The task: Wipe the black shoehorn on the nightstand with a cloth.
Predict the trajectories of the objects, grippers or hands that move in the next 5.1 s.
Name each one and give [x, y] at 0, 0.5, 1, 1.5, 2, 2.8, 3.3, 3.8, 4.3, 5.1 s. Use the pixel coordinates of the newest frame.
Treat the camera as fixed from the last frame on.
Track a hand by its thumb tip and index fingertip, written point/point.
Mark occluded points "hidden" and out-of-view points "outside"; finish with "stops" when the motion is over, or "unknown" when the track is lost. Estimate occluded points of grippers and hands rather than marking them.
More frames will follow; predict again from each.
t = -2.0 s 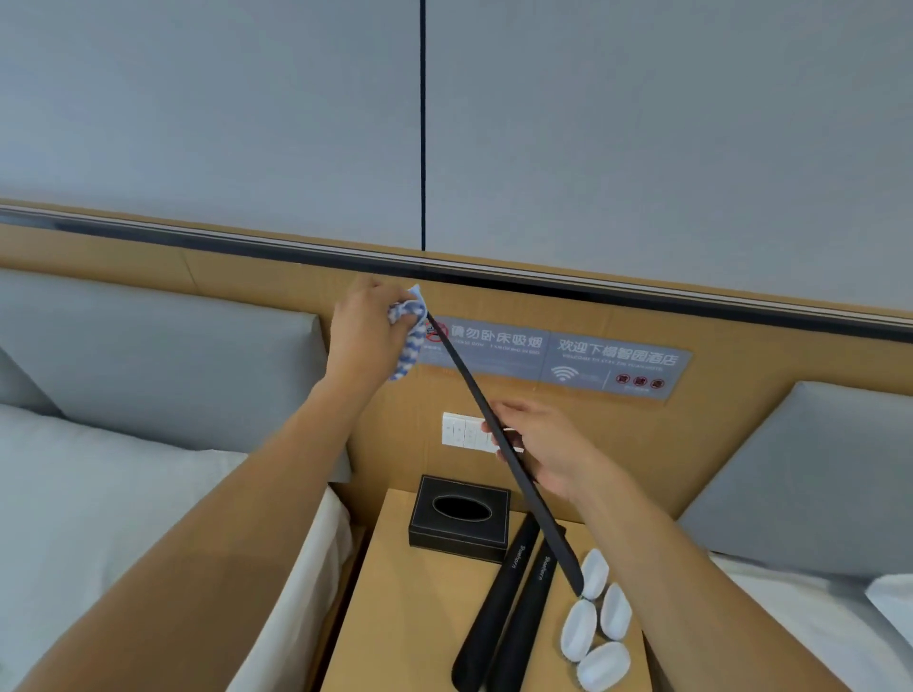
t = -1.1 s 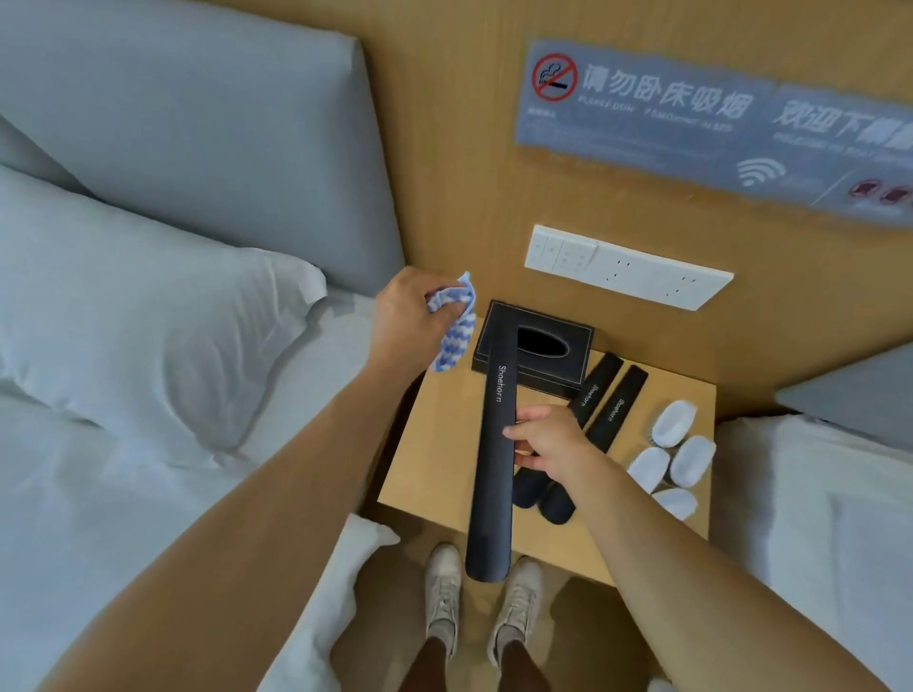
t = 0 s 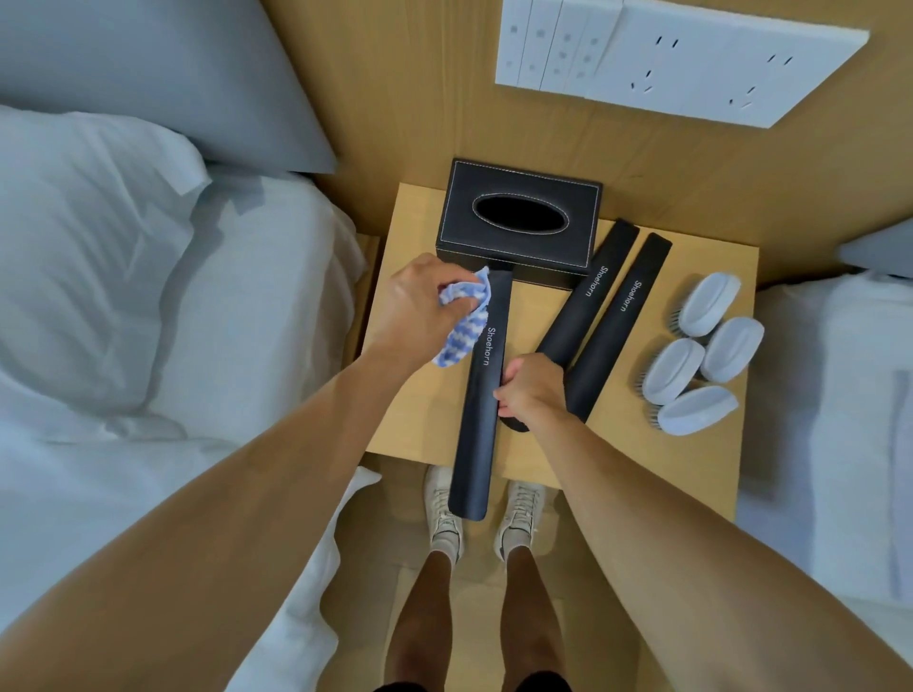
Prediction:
blue and white striped cloth: [465, 317] [472, 327] [483, 332] [575, 297] [748, 213] hidden hidden hidden hidden hidden
long black shoehorn: [481, 388] [517, 424] stops
long black shoehorn: [615, 325] [615, 325] [612, 332] [658, 360] [772, 302] hidden hidden hidden hidden hidden
left hand: [470, 295]/[469, 285] [478, 302]/[477, 292] [491, 310]/[488, 298] [589, 255]/[580, 261] [800, 140]/[826, 102] unknown
right hand: [498, 395]/[500, 390] [567, 376]/[591, 370] [580, 394]/[595, 385] [625, 433]/[642, 402] [698, 438]/[758, 361] unknown

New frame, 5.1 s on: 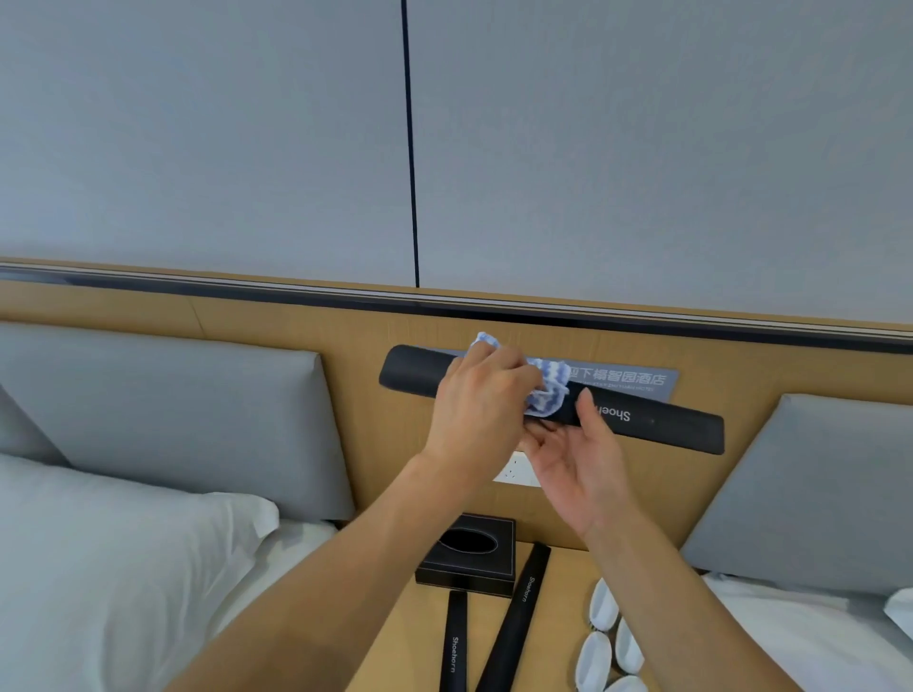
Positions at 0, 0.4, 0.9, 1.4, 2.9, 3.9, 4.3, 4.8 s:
blue and white striped cloth: [539, 382] [446, 365] [485, 374] [516, 386] [411, 346] [502, 392] [500, 394] [524, 365]
long black shoehorn: [553, 399] [576, 405] [569, 393] [580, 392] [562, 375] [537, 411] [520, 438] [522, 422]
left hand: [509, 398]/[523, 397] [423, 374]/[435, 366] [475, 391]/[487, 383] [496, 389]/[510, 380] [394, 343]/[406, 356] [494, 374]/[490, 385] [489, 379]/[492, 389] [517, 400]/[532, 376]
right hand: [576, 390]/[531, 382] [598, 397]/[565, 377] [576, 376]/[545, 358] [545, 408]/[546, 378] [573, 373]/[546, 363] [554, 366]/[532, 369] [525, 395]/[507, 366] [520, 410]/[501, 370]

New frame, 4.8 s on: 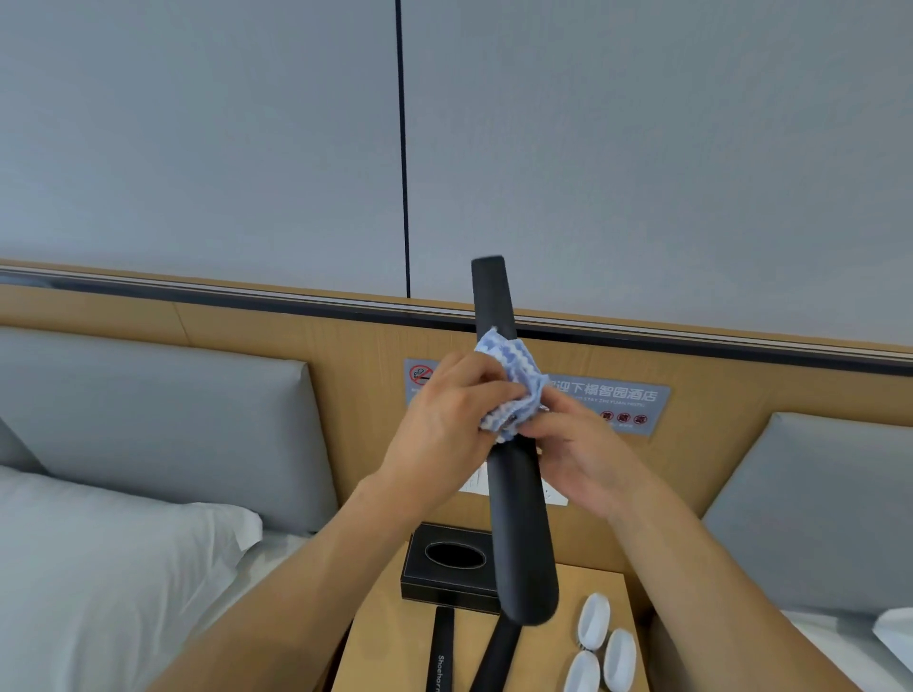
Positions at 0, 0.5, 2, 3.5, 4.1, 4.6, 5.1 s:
blue and white striped cloth: [514, 382] [446, 311] [493, 495] [455, 630] [448, 636] [447, 625] [487, 579]
long black shoehorn: [511, 441] [496, 470] [519, 531] [495, 601] [538, 658] stops
long black shoehorn: [501, 649] [501, 649] [501, 649] [501, 649] [475, 583] [478, 567] [512, 578]
left hand: [505, 418]/[521, 395] [427, 312]/[439, 312] [475, 516]/[494, 505] [446, 628]/[456, 619] [440, 632]/[448, 622] [440, 622]/[447, 615] [478, 567]/[483, 574]
right hand: [508, 428]/[490, 386] [483, 481]/[463, 415] [512, 539]/[504, 490] outside [489, 672]/[508, 677] [515, 669]/[526, 666] [545, 664]/[552, 649]

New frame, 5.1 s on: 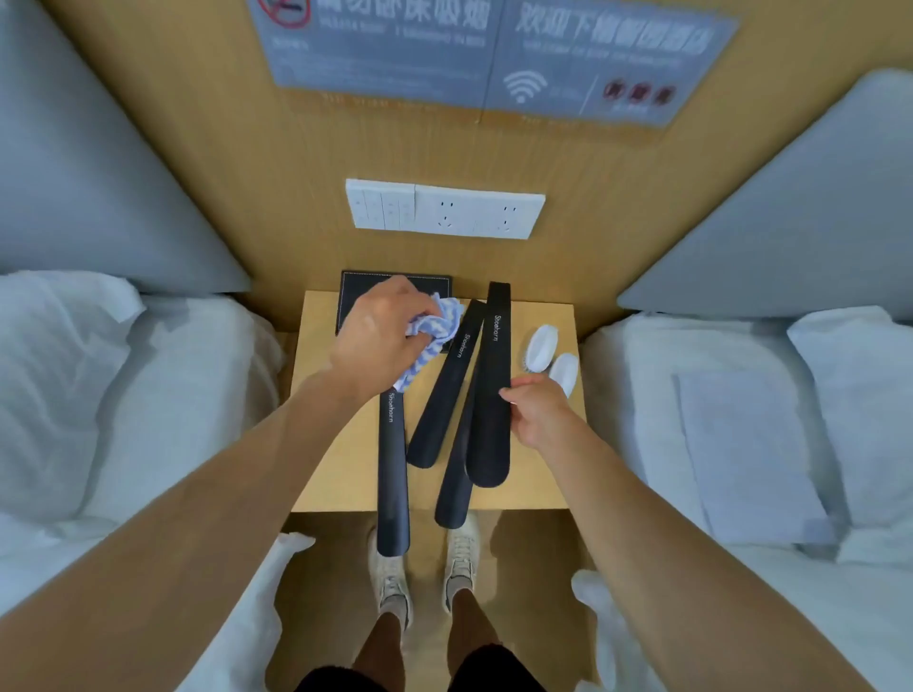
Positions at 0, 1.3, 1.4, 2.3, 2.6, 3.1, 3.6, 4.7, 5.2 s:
blue and white striped cloth: [434, 332] outside outside hidden hidden outside outside outside outside
long black shoehorn: [492, 385] hidden hidden hidden hidden hidden outside outside outside
left hand: [422, 320]/[428, 328] outside outside unknown
right hand: [497, 395]/[505, 383] [524, 13]/outside [477, 17]/outside [424, 19]/outside outside outside outside outside outside

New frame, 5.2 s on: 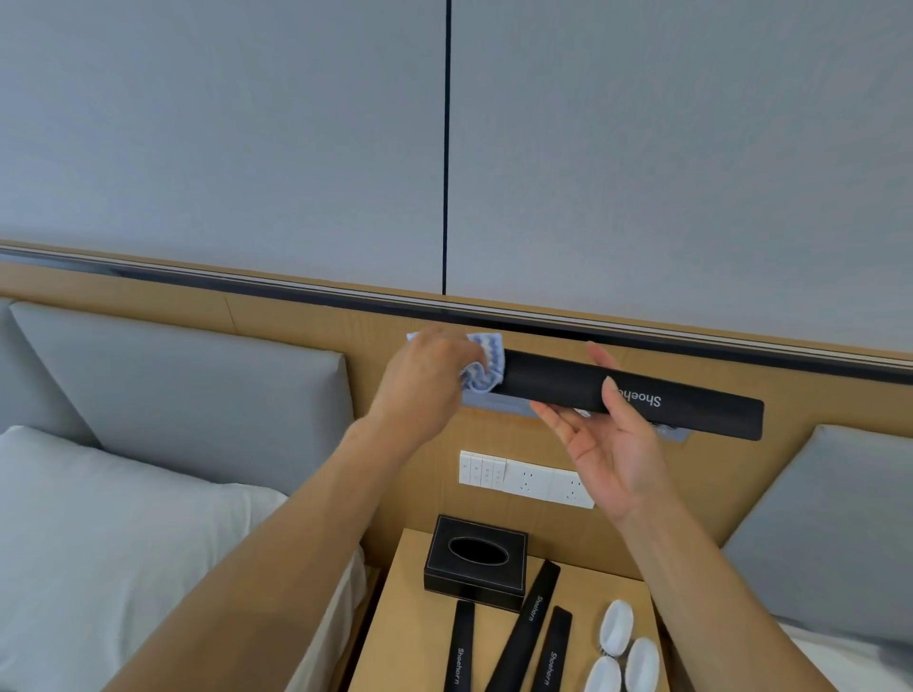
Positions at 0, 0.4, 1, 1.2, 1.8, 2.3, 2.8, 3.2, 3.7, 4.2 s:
blue and white striped cloth: [481, 361] [519, 387] [484, 360] [536, 375] [420, 380] [488, 387] [502, 414] [511, 354] [459, 324] [494, 360]
long black shoehorn: [585, 387] [590, 414] [551, 400] [539, 391] [568, 399] [521, 379] [521, 428] [519, 443] [527, 447] [535, 463]
left hand: [459, 373]/[476, 368] [493, 384]/[516, 378] [474, 380]/[478, 359] [528, 390]/[538, 370] [402, 385]/[427, 374] [482, 378]/[493, 375] [508, 399]/[515, 395] [496, 381]/[514, 362] [446, 336]/[464, 331] [479, 386]/[492, 388]
right hand: [595, 379]/[576, 353] [560, 419]/[565, 397] [561, 388]/[549, 392] [550, 388]/[521, 377] [593, 395]/[574, 387] [536, 367]/[508, 377] [542, 378]/[512, 388] [508, 427]/[490, 390] [520, 449]/[494, 422] [519, 452]/[494, 422]

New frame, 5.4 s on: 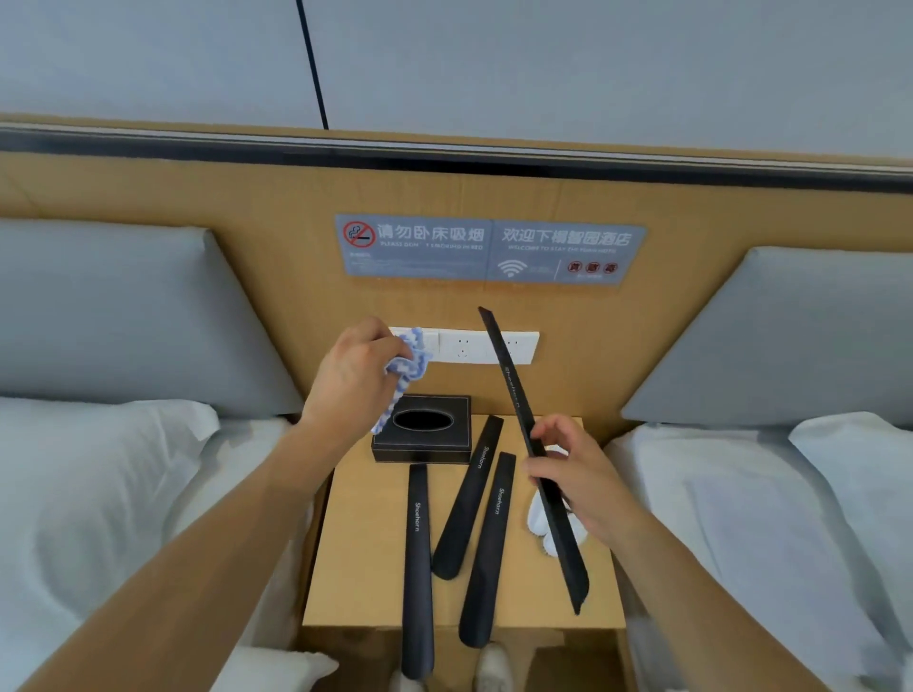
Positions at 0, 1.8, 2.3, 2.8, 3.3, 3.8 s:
blue and white striped cloth: [407, 367] [437, 473] [422, 477] [417, 478] [446, 443] [521, 350]
long black shoehorn: [532, 442] [520, 539] [519, 556] stops
long black shoehorn: [468, 495] [468, 495] [462, 476] [467, 479] [497, 473] [565, 438]
left hand: [390, 371]/[403, 367] [427, 468]/[436, 467] [411, 469]/[421, 468] [405, 472]/[416, 471] [433, 434]/[445, 432] [504, 339]/[527, 337]
right hand: [518, 466]/[525, 441] [494, 518]/[497, 506] [463, 508]/[479, 490] [487, 509]/[487, 501] [509, 498]/[511, 484] [556, 453]/[558, 414]

